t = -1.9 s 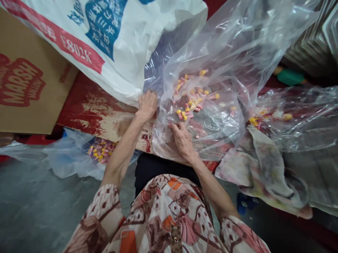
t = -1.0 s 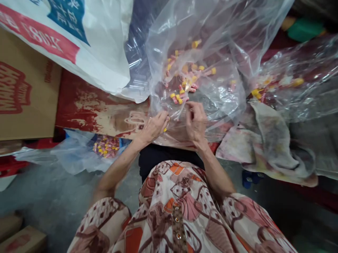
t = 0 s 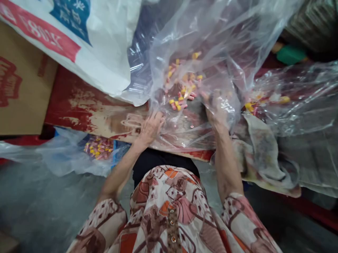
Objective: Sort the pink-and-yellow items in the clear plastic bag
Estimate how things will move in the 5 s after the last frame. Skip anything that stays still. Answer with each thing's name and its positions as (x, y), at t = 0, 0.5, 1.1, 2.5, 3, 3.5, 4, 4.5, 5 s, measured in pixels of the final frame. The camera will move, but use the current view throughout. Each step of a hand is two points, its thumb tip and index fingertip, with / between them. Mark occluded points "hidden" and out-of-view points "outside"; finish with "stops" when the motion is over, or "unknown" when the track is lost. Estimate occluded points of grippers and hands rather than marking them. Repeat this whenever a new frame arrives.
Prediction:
pink-and-yellow toy lipstick: hidden (169, 119) (166, 120) hidden hidden hidden hidden (141, 96) (152, 127)
pink-and-yellow toy lipstick: hidden hidden hidden hidden hidden hidden (171, 114) (172, 113) (160, 117)
left hand: (161, 118)/(161, 117) (151, 126)/(151, 123) (125, 103)/(129, 99) (162, 124)/(163, 126) (160, 123)/(165, 122) (142, 94)/(147, 88) (137, 86)/(143, 84) (138, 84)/(138, 77) (153, 116)/(155, 114)

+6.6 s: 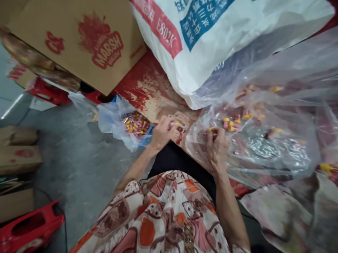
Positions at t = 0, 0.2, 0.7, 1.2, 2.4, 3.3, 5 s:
pink-and-yellow toy lipstick: hidden hidden hidden hidden (265, 134) (215, 131) hidden
left hand: (175, 124)/(175, 123) (145, 122)/(146, 118) (207, 106)/(209, 104) (205, 99)/(211, 91) (200, 129)/(203, 131) (207, 85)/(213, 79) (206, 132)/(206, 132)
right hand: (213, 130)/(212, 132) (212, 131)/(211, 133) (215, 131)/(213, 136) (216, 130)/(213, 135) (265, 136)/(260, 132) (214, 132)/(212, 134) (260, 130)/(253, 131)

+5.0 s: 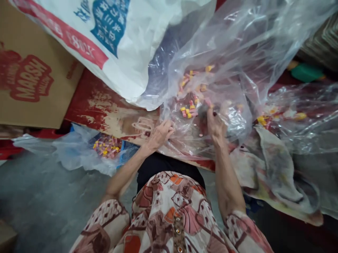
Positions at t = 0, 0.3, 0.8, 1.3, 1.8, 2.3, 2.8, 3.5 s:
pink-and-yellow toy lipstick: (209, 104) (175, 126) (174, 128) (178, 125) (171, 128) hidden hidden hidden
left hand: (170, 128)/(170, 128) (124, 135)/(121, 135) (162, 109)/(167, 105) (157, 106)/(162, 103) (165, 123)/(165, 121) (168, 125)/(169, 127) (164, 127)/(169, 127) (156, 100)/(158, 97)
right hand: (207, 109)/(205, 111) (178, 129)/(175, 125) (174, 130)/(174, 128) (178, 129)/(178, 126) (172, 130)/(173, 124) (210, 110)/(207, 107) unknown

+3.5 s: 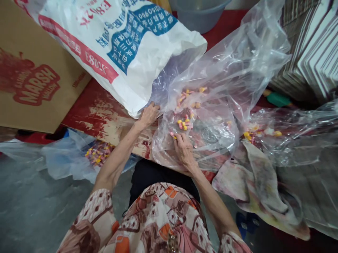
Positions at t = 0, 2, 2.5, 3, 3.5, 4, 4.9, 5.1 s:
pink-and-yellow toy lipstick: hidden (204, 123) (180, 140) (178, 141) (174, 136) hidden hidden hidden
pink-and-yellow toy lipstick: hidden hidden hidden hidden hidden hidden (190, 132) (177, 133)
left hand: (156, 112)/(158, 110) (174, 138)/(175, 138) (124, 146)/(125, 144) (154, 125)/(156, 121) (153, 128)/(153, 123) (169, 139)/(173, 140) (159, 135)/(164, 133) (156, 127)/(162, 125)
right hand: (176, 138)/(172, 135) (201, 125)/(202, 126) (177, 141)/(181, 141) (179, 142)/(177, 141) (174, 139)/(175, 137) (195, 137)/(191, 132) (192, 130)/(191, 133) (177, 133)/(176, 137)

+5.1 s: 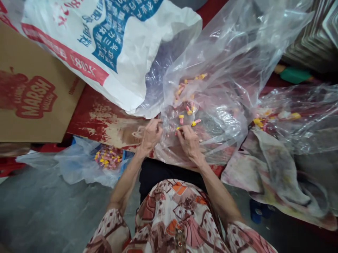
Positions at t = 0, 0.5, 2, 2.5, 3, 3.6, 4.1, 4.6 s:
pink-and-yellow toy lipstick: hidden hidden (189, 128) (175, 131) (177, 128) (174, 128) hidden hidden
left hand: (157, 125)/(162, 122) (156, 97)/(156, 93) (168, 136)/(169, 135) (109, 149)/(110, 144) (161, 100)/(157, 93) (161, 127)/(162, 124) (166, 132)/(171, 132) (164, 135)/(166, 137)
right hand: (179, 129)/(178, 133) (179, 128)/(177, 132) (189, 131)/(191, 120) (172, 134)/(175, 133) (175, 130)/(176, 131) (179, 122)/(180, 128) (202, 123)/(199, 120) (196, 112)/(193, 110)

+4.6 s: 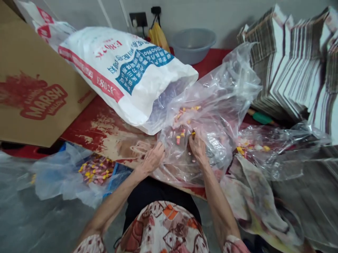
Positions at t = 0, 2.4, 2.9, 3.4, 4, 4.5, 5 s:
pink-and-yellow toy lipstick: hidden hidden (164, 150) (163, 157) (164, 163) hidden hidden
pink-and-yellow toy lipstick: (193, 133) hidden (176, 149) (170, 150) (169, 150) stops
large clear plastic bag: (206, 126) (206, 126) (206, 126) (206, 126) (199, 131) (199, 130) (205, 128)
left hand: (162, 152)/(163, 154) (177, 143)/(177, 142) (170, 139)/(171, 132) (167, 146)/(163, 142) (170, 153)/(169, 153) (169, 150)/(167, 150) (168, 153)/(166, 153)
right hand: (191, 135)/(189, 133) (171, 151)/(171, 146) (177, 152)/(175, 147) (171, 153)/(173, 147) (208, 170)/(203, 164) (209, 170)/(203, 166) (211, 172)/(204, 167)

